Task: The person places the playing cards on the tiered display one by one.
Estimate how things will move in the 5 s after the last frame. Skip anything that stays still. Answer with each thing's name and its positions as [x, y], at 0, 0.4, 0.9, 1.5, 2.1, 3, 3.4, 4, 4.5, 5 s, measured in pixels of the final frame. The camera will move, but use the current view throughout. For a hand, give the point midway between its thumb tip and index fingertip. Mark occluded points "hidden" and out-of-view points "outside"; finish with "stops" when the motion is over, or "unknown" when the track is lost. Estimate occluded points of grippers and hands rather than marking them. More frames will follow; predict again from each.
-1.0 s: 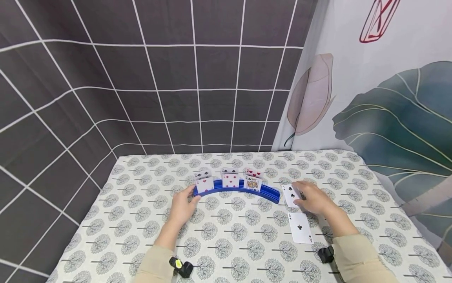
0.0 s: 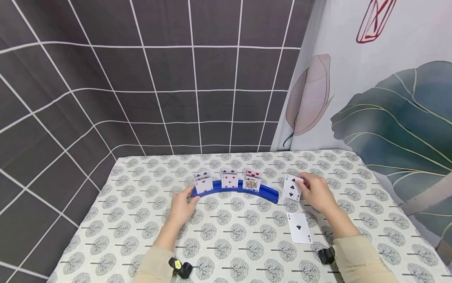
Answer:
three of clubs card: [292, 188] [288, 183] [284, 180] [278, 178] [275, 180] [271, 181] stops
right hand: [301, 180] [299, 177] [294, 174] [289, 172] [284, 174] [279, 177] [278, 177] [281, 186] [288, 196] [295, 212]

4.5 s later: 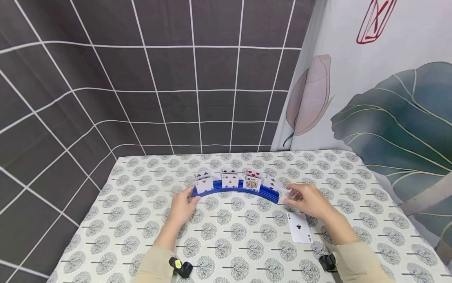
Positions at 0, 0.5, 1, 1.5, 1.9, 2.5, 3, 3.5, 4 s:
ace of clubs card: [299, 227] [299, 227] [299, 229] [295, 222] [288, 204] [281, 194] [275, 190] stops
right hand: [288, 196] [295, 212] [304, 224] [303, 218] [297, 204] [292, 194] [285, 194] stops

